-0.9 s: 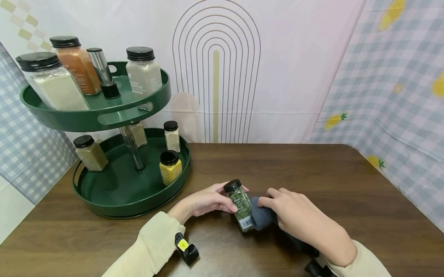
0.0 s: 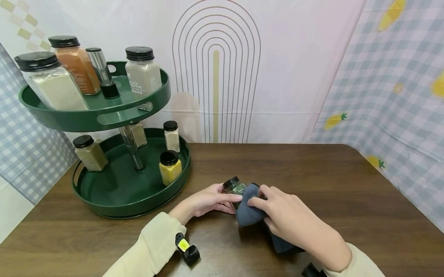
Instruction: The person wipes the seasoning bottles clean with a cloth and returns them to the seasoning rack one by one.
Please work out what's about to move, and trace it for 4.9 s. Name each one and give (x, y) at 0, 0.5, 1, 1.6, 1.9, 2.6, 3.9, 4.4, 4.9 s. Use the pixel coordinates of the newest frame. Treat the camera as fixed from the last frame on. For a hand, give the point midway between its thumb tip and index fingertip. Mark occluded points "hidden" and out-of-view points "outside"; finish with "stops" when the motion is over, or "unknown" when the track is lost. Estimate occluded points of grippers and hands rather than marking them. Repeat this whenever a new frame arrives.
small glass jar of green herbs with black lid: (238, 193) (234, 189) (232, 189) (229, 189) (229, 189) (228, 184) (229, 189) stops
blue-gray cleaning cloth: (255, 212) (253, 205) (252, 201) (252, 198) (253, 199) (252, 195) (253, 200) (265, 194) (252, 197)
left hand: (242, 195) (236, 188) (232, 178) (229, 178) (230, 181) (228, 178) (229, 182) (230, 182) (231, 178)
right hand: (258, 210) (258, 205) (256, 201) (258, 194) (259, 195) (257, 193) (260, 200) (272, 194) (258, 195)

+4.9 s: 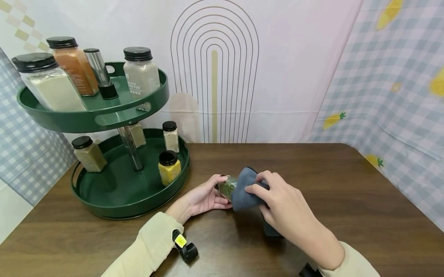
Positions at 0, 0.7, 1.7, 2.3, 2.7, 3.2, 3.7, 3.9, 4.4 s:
small glass jar of green herbs with black lid: (228, 189) (233, 189) (231, 185) (228, 185) (230, 187) (235, 177) (191, 165) (159, 168) (129, 174)
blue-gray cleaning cloth: (251, 196) (268, 184) (264, 196) (250, 197) (250, 201) (262, 207) (284, 211) stops
left hand: (230, 178) (229, 179) (225, 176) (227, 178) (228, 178) (229, 166) (191, 150) (164, 154) (135, 162)
right hand: (258, 195) (274, 186) (269, 195) (256, 197) (262, 201) (267, 201) (215, 210) (178, 217) (144, 217)

